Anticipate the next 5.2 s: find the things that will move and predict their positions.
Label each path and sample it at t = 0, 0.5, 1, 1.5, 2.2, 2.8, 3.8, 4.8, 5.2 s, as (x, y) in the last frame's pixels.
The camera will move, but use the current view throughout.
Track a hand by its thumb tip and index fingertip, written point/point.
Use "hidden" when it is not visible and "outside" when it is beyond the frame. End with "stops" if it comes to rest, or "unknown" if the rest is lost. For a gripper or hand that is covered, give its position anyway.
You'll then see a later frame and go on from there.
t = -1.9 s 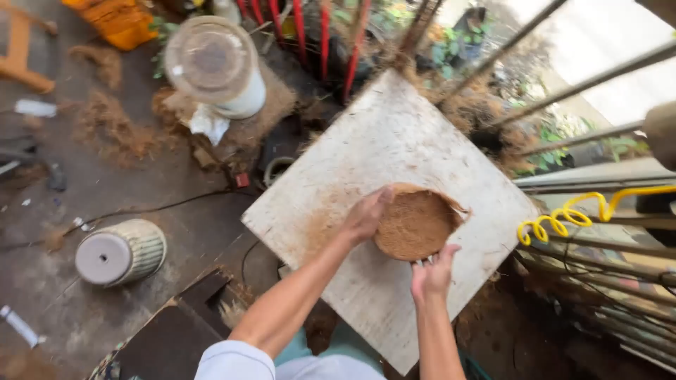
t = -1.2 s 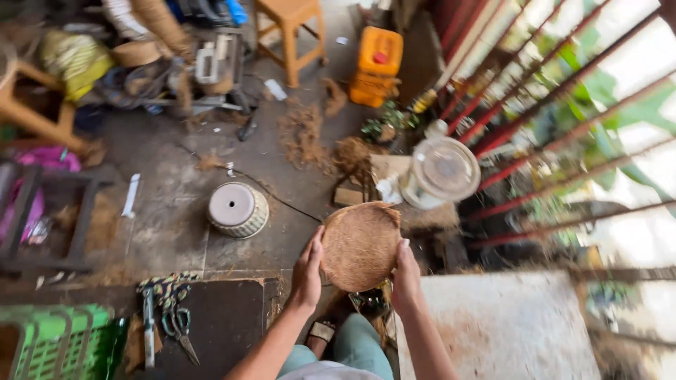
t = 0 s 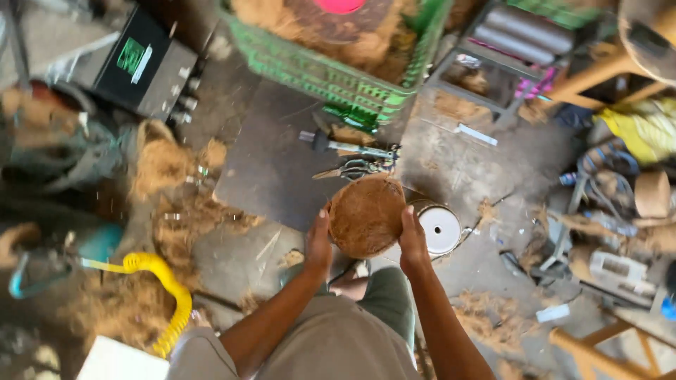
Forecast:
round coconut fiber pot: (367, 216) (325, 203) (327, 228) (314, 220) (316, 212) (347, 213) (341, 215) (338, 217) (334, 216)
left hand: (328, 199)/(330, 196) (290, 230)/(294, 230) (310, 271)/(310, 260) (319, 252)/(310, 246) (337, 248)/(322, 240) (382, 245)/(359, 240) (370, 236)/(356, 239) (366, 233)/(362, 235) (363, 233)/(359, 234)
right hand: (407, 201)/(409, 204) (339, 167)/(344, 172) (321, 196)/(330, 192) (296, 196)/(298, 200) (314, 190)/(302, 189) (346, 192)/(329, 190) (368, 163)/(360, 153) (355, 215)/(352, 216) (353, 212)/(358, 208)

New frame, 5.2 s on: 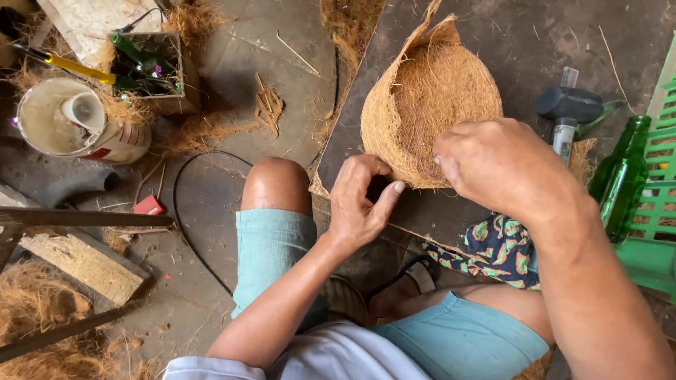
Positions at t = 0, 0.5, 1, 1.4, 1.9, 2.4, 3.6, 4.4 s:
left hand: (398, 182)/(385, 176) (397, 183)/(384, 176) (402, 197)/(387, 173) (451, 207)/(429, 152) (438, 210)/(422, 157) (434, 212)/(424, 157) (433, 212)/(427, 157) (383, 167)/(371, 122)
right hand: (452, 157)/(462, 170) (444, 161)/(455, 164) (451, 158)/(442, 147) (450, 159)/(457, 162) (456, 156)/(460, 158) (470, 151)/(465, 153) (615, 33)/(607, 33) (541, 131)/(514, 106)

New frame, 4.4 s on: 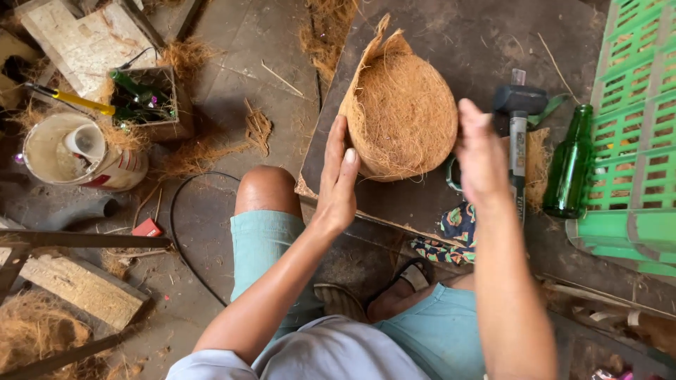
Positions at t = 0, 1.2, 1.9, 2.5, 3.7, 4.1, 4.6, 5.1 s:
black rubber mallet: (518, 142) (520, 140) (457, 225) (489, 170) stops
left hand: (352, 155)/(341, 120) (413, 175)/(389, 168) (407, 161)/(393, 152) (399, 215)/(416, 191) (408, 189)/(422, 161) (407, 193)/(420, 167) (409, 201)/(420, 166) (402, 193)/(418, 171)
right hand: (484, 115)/(465, 100) (511, 162)/(535, 137) (454, 241)/(475, 213) (451, 203)/(447, 185) (428, 181)/(427, 160) (439, 179)/(435, 154) (435, 184)/(436, 156) (428, 195)/(424, 162)

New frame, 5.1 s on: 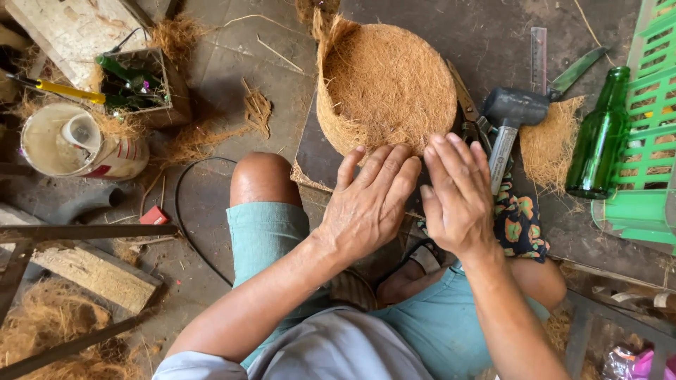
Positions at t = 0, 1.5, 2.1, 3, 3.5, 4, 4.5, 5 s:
round coconut fiber pot: (387, 91) (383, 89) (378, 91) (377, 90) (381, 99) (400, 95) (401, 91) (401, 89)
left hand: (401, 185)/(418, 160) (374, 199)/(376, 174) (348, 171)/(374, 142) (345, 173)/(367, 142) (330, 158)/(290, 95) (375, 190)/(343, 137) (375, 186)/(394, 156) (375, 174)/(398, 142)
right hand: (432, 184)/(426, 148) (382, 169)/(392, 120) (372, 201)/(380, 159) (363, 191)/(372, 146) (448, 162)/(458, 130) (509, 103)/(482, 64) (393, 177)/(399, 145) (389, 171)/(403, 140)

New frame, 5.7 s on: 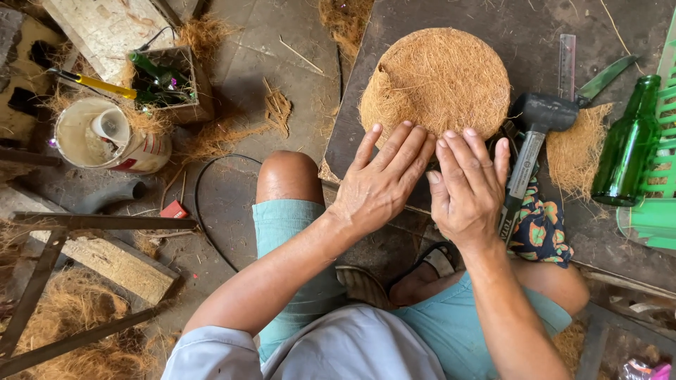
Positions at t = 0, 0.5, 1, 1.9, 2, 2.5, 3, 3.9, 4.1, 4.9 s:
round coconut fiber pot: (436, 88) (436, 93) (438, 94) (424, 98) (425, 98) (426, 98) (429, 99) (427, 99) (429, 98) (433, 99)
left hand: (414, 165)/(437, 138) (413, 164)/(435, 139) (416, 175)/(432, 142) (398, 170)/(394, 133) (395, 168)/(394, 131) (396, 166)/(398, 128) (389, 161)/(397, 129) (397, 150)/(407, 120) (388, 145)/(407, 116) (383, 165)/(357, 113)
right hand: (428, 173)/(438, 142) (443, 170)/(454, 119) (444, 165)/(458, 125) (404, 109)/(407, 101) (403, 108)/(408, 98) (407, 104)/(407, 97) (427, 127)/(416, 103) (442, 131)/(452, 105) (428, 135)/(451, 88) (400, 135)/(391, 87)

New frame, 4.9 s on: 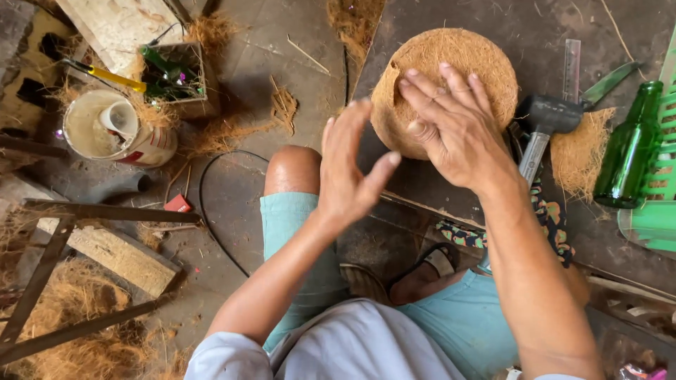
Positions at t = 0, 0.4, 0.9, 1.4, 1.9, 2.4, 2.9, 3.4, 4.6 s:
round coconut fiber pot: (445, 93) (448, 90) (448, 86) (445, 89) (449, 92) (449, 86) (442, 81) (447, 78) (440, 81)
black rubber mallet: (533, 155) (533, 155) (533, 155) (533, 155) (531, 156) (579, 169) (556, 125) (475, 105) (484, 48)
left hand: (395, 156)/(370, 105) (404, 128)/(383, 81) (408, 128)/(379, 77) (421, 128)/(374, 73) (421, 161)/(377, 66) (414, 141)/(378, 53) (423, 145)/(373, 58) stops
right hand: (413, 127)/(402, 82) (417, 114)/(404, 78) (410, 141)/(418, 75) (483, 130)/(497, 82) (505, 166)/(556, 127) (567, 187)/(601, 131) (556, 158)/(535, 157) (484, 128)/(484, 87) (491, 56)/(494, 15)

